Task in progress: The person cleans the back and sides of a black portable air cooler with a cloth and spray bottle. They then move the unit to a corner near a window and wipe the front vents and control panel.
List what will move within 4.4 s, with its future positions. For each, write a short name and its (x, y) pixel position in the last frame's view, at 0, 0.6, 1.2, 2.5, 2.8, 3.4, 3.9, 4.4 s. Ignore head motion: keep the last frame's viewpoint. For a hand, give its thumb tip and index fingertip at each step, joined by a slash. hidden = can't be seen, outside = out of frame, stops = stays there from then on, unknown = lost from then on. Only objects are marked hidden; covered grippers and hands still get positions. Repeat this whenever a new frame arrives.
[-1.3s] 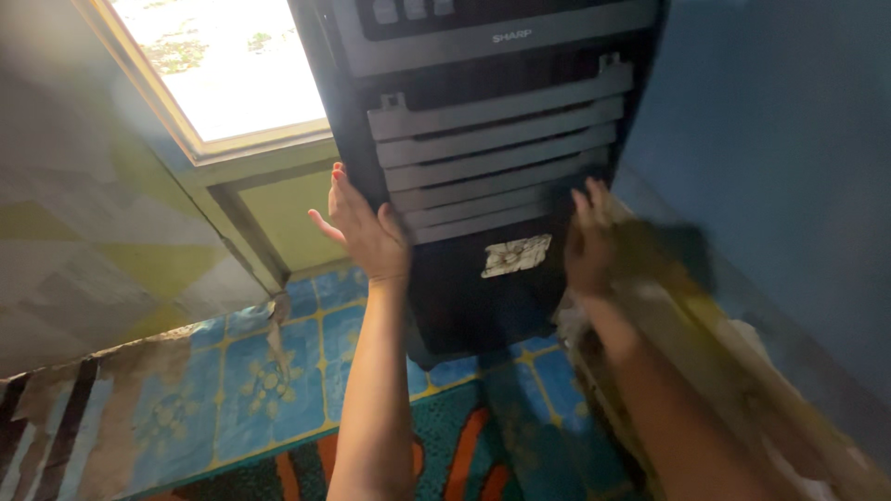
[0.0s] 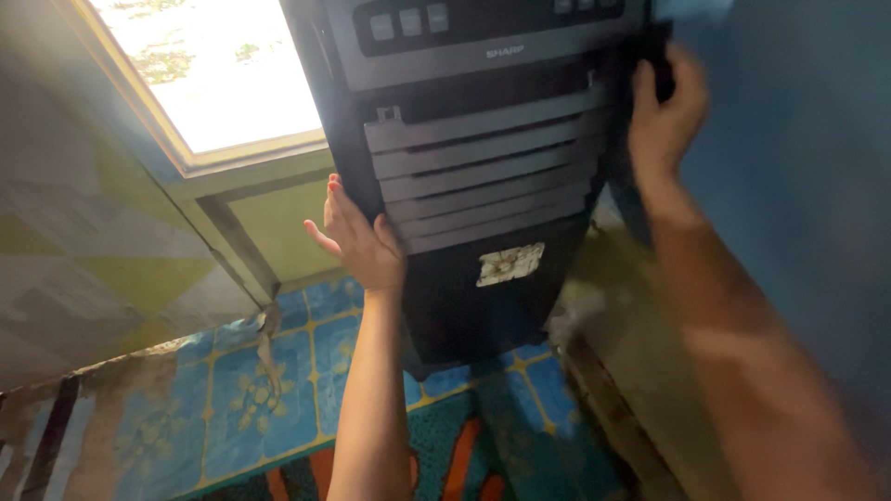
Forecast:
black cloth: (656, 60) (581, 217) (431, 282) (448, 404) (499, 406) (559, 362) (474, 405) outside
left hand: (379, 211)/(330, 184) (380, 203)/(328, 177) (340, 345)/(270, 340) (333, 479)/(286, 458) (332, 477)/(285, 456) (325, 479)/(272, 458) outside outside
right hand: (642, 70)/(658, 56) (571, 236)/(585, 222) (419, 323)/(403, 285) (467, 425)/(429, 414) (513, 426)/(490, 405) (556, 357)/(582, 332) (466, 404)/(480, 377) outside

